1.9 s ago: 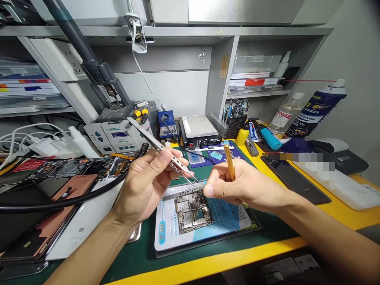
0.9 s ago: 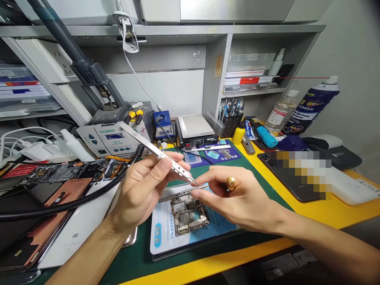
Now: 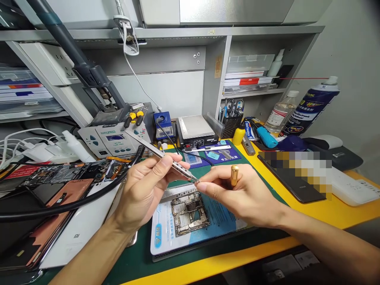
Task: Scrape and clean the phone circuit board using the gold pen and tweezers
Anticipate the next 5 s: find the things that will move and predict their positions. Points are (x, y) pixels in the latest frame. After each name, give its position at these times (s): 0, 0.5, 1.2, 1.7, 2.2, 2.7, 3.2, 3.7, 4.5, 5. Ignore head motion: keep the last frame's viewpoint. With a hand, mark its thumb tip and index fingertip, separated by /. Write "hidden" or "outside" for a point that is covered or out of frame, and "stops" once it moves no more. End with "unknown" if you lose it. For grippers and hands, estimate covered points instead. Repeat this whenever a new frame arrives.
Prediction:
gold pen: (234, 176) (232, 169) (228, 162) (224, 167) (217, 175) (216, 185) (250, 132) hidden hidden hidden
silver perforated tweezers: (160, 154) (161, 155) (147, 150) (148, 152) (153, 152) (158, 157) (151, 155) (141, 153) (206, 143) (243, 139)
left hand: (173, 155)/(183, 158) (172, 151)/(178, 155) (163, 149)/(163, 161) (165, 149)/(163, 163) (169, 151)/(167, 166) (174, 152)/(170, 164) (155, 145)/(154, 156) (157, 153)/(154, 148) (216, 161)/(210, 143) (198, 187)/(195, 171)
right hand: (194, 188)/(199, 197) (196, 181)/(201, 189) (195, 178)/(205, 188) (190, 191)/(202, 195) (187, 198)/(192, 200) (206, 186)/(201, 193) (233, 123)/(228, 130) unknown

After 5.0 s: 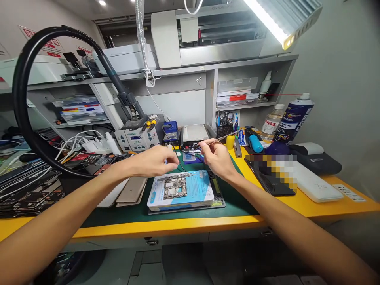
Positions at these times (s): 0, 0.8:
silver perforated tweezers: (176, 177) (175, 168)
left hand: (181, 168)/(182, 159) (165, 176)/(164, 171)
right hand: (196, 145)/(197, 142) (204, 139)/(203, 142)

